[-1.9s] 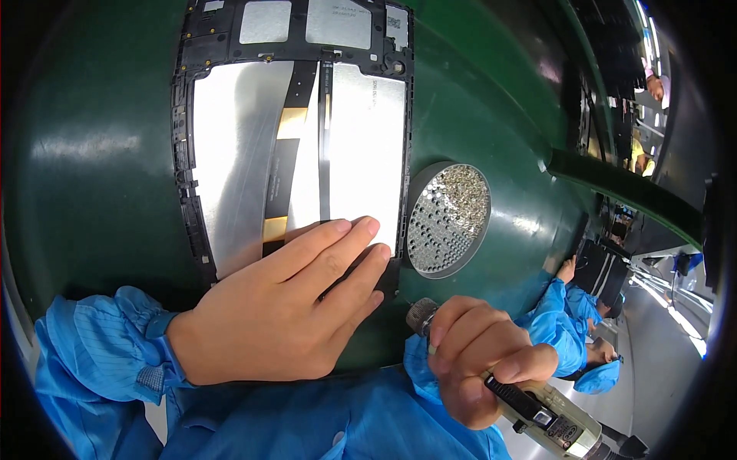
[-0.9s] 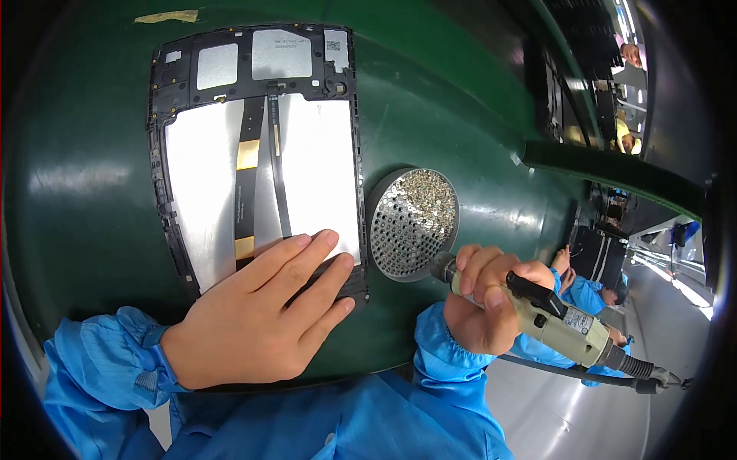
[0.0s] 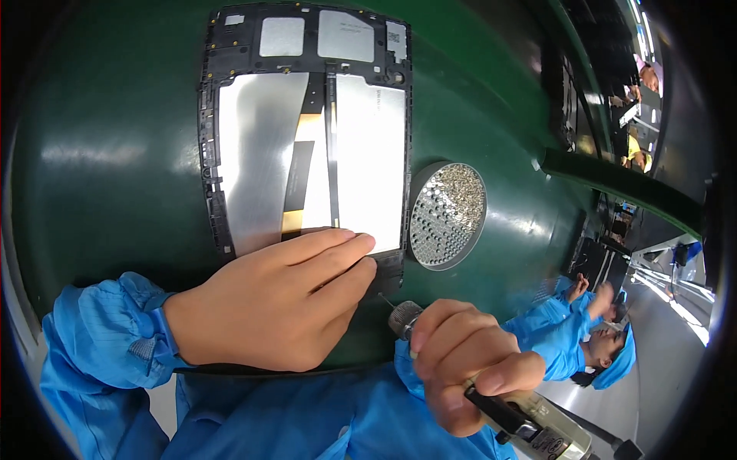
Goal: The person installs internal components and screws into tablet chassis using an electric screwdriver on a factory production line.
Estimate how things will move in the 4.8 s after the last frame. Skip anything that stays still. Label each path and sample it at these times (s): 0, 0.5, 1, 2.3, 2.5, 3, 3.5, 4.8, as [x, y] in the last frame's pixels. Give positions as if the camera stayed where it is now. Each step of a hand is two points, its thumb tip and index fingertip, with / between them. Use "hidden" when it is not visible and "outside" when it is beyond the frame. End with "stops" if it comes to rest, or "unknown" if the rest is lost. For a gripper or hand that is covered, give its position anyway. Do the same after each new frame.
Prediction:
electric screwdriver: [512, 416] [494, 423] [533, 354] [540, 269] [561, 287] [559, 264] [539, 236] [547, 263]
black and silver tablet chassis: [309, 144] [308, 146] [300, 145] [286, 155] [296, 102] outside outside outside
black and silver tablet chassis: hidden hidden [596, 111] [596, 111] [596, 111] [596, 111] [593, 114] [521, 244]
left hand: [337, 303]/[346, 287] [343, 305]/[348, 294] [318, 308]/[339, 292] [314, 317]/[344, 306] [298, 260]/[323, 246] outside [501, 97]/[522, 71] [261, 266]/[290, 236]
right hand: [440, 396]/[498, 375] [406, 386]/[459, 370] [461, 315]/[497, 303] [519, 249]/[542, 240] [537, 257]/[557, 249] [544, 253]/[571, 232] [523, 238]/[539, 221] [526, 250]/[545, 237]

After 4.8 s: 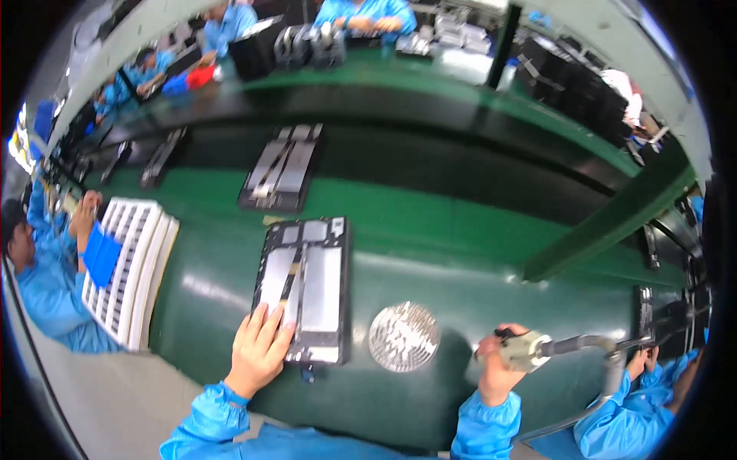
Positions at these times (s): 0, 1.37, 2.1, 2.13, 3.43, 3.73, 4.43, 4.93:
electric screwdriver: [521, 350] [535, 349] [530, 357] [531, 357] [433, 341] [429, 342] [347, 352] [338, 353]
left hand: [282, 341]/[292, 325] [313, 370]/[320, 357] [322, 368]/[323, 362] [322, 369]/[324, 363] [331, 364]/[346, 359] [330, 363]/[344, 357] stops
right hand: [488, 344]/[508, 327] [501, 344]/[514, 318] [497, 350]/[515, 323] [497, 350]/[515, 324] [414, 341]/[438, 315] [409, 340]/[434, 315] [338, 362]/[359, 340] [331, 362]/[346, 341]

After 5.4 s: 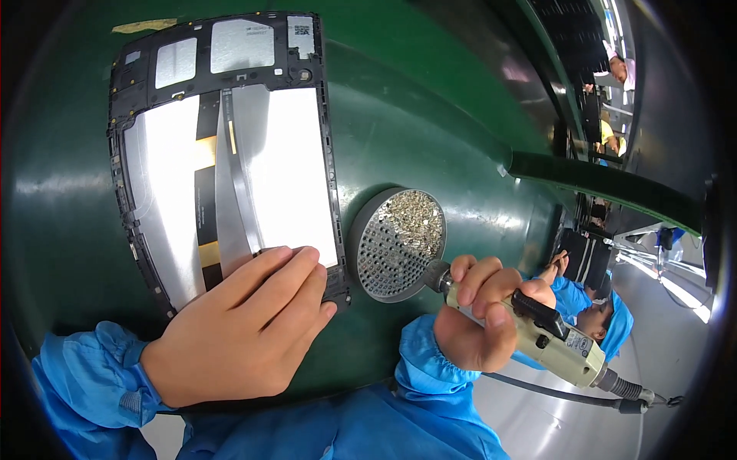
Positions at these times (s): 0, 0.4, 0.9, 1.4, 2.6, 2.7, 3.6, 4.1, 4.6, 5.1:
electric screwdriver: [544, 333] [539, 326] [537, 326] [536, 326] [453, 455] [454, 456] [559, 329] [553, 314] [533, 294] [509, 250]
black and silver tablet chassis: [228, 170] [220, 169] [219, 168] [231, 168] [277, 156] [279, 156] [256, 160] [227, 162] outside outside
left hand: [297, 320]/[321, 304] [296, 319]/[324, 306] [291, 319]/[318, 305] [280, 330]/[306, 314] [294, 327]/[300, 311] [295, 328]/[301, 311] [295, 326]/[296, 311] [263, 326]/[271, 313] [231, 38]/[241, 18] [255, 196]/[197, 206]
right hand: [502, 317]/[539, 282] [491, 309]/[527, 279] [487, 308]/[521, 279] [483, 304]/[519, 275] [361, 425]/[426, 404] [358, 422]/[424, 404] [521, 316]/[553, 285] [518, 288]/[543, 273] [504, 266]/[527, 253] [483, 240]/[513, 225]

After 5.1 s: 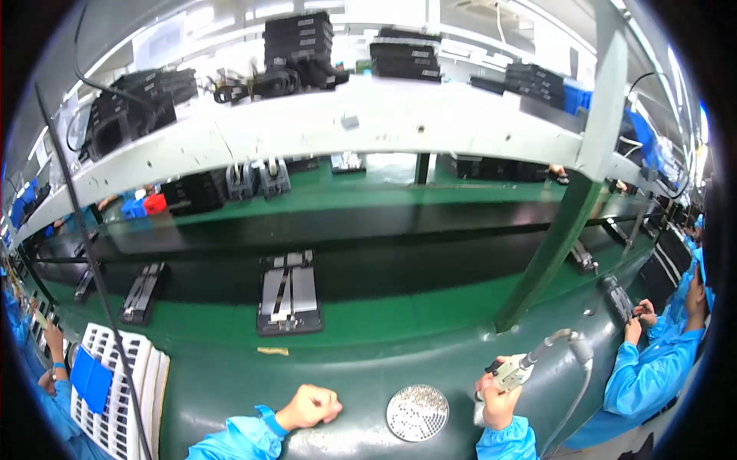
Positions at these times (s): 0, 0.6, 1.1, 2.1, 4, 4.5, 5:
electric screwdriver: [509, 375] [500, 368] [501, 374] [512, 367] [475, 380] stops
left hand: [341, 408]/[315, 413] [351, 418]/[335, 422] [351, 419]/[335, 422] [353, 422]/[341, 423] [342, 416]/[325, 420] stops
right hand: [482, 383]/[500, 360] [476, 379]/[485, 363] [476, 383]/[482, 371] [484, 377]/[487, 372] [453, 390]/[462, 373] stops

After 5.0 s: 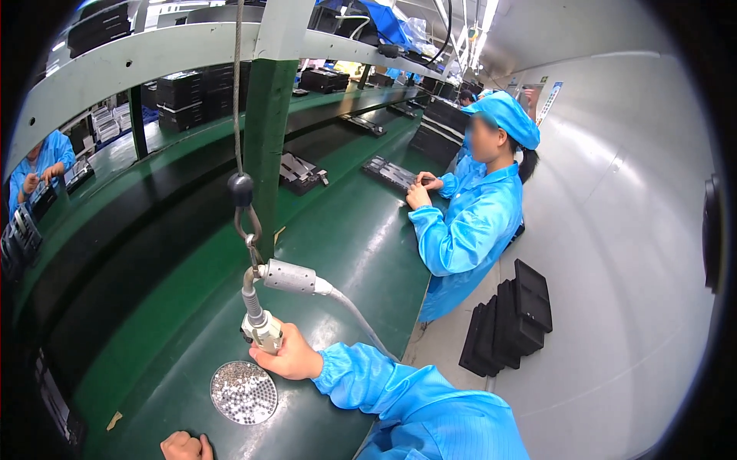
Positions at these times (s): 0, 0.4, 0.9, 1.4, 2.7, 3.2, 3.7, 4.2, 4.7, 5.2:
electric screwdriver: [264, 331] [264, 332] [265, 332] [265, 333] [268, 332] [268, 332] [276, 330] [298, 293] [284, 289] [285, 290]
left hand: [203, 440]/[199, 452] [204, 440]/[199, 453] [203, 439]/[199, 455] [203, 439]/[199, 455] [205, 442]/[200, 452] [206, 443]/[200, 456] [210, 443]/[204, 456] [218, 433]/[211, 440] stops
right hand: [252, 353]/[246, 331] [252, 354]/[247, 332] [253, 355]/[246, 332] [253, 355]/[247, 334] [253, 355]/[245, 327] [253, 357]/[246, 329] [258, 356]/[250, 330] [280, 322]/[279, 309] [273, 319]/[272, 307] [272, 323]/[274, 320]

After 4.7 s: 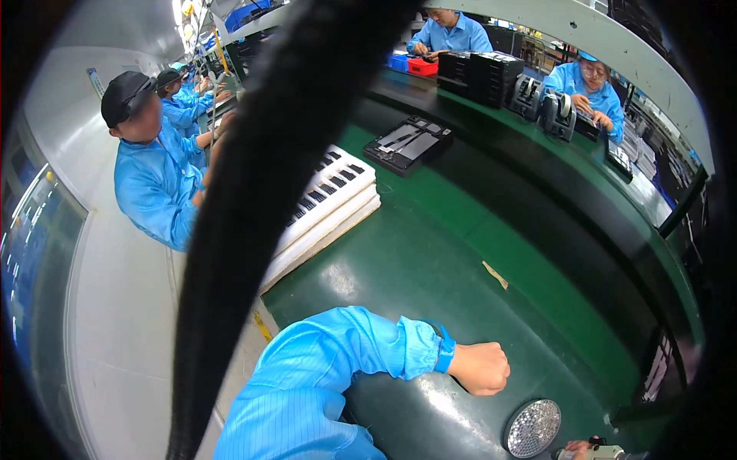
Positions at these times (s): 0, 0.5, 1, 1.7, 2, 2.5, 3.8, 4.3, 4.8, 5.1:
electric screwdriver: [601, 452] [600, 454] [595, 459] [580, 459] [578, 458] [579, 454] [589, 458] [590, 457] outside outside
left hand: [493, 389]/[484, 382] [489, 389]/[480, 381] [490, 390]/[481, 382] [483, 386]/[472, 377] [484, 384]/[471, 377] [483, 382]/[470, 375] [488, 389]/[480, 382] [489, 390]/[481, 383] [489, 391]/[482, 384] [492, 386]/[483, 377]
right hand: [580, 446]/[588, 442] [578, 446]/[578, 446] [578, 447]/[580, 446] [567, 444]/[582, 439] [561, 444]/[580, 439] [561, 441]/[579, 436] [575, 446]/[589, 436] [574, 446]/[582, 443] [574, 449]/[587, 441] [588, 452]/[608, 439]

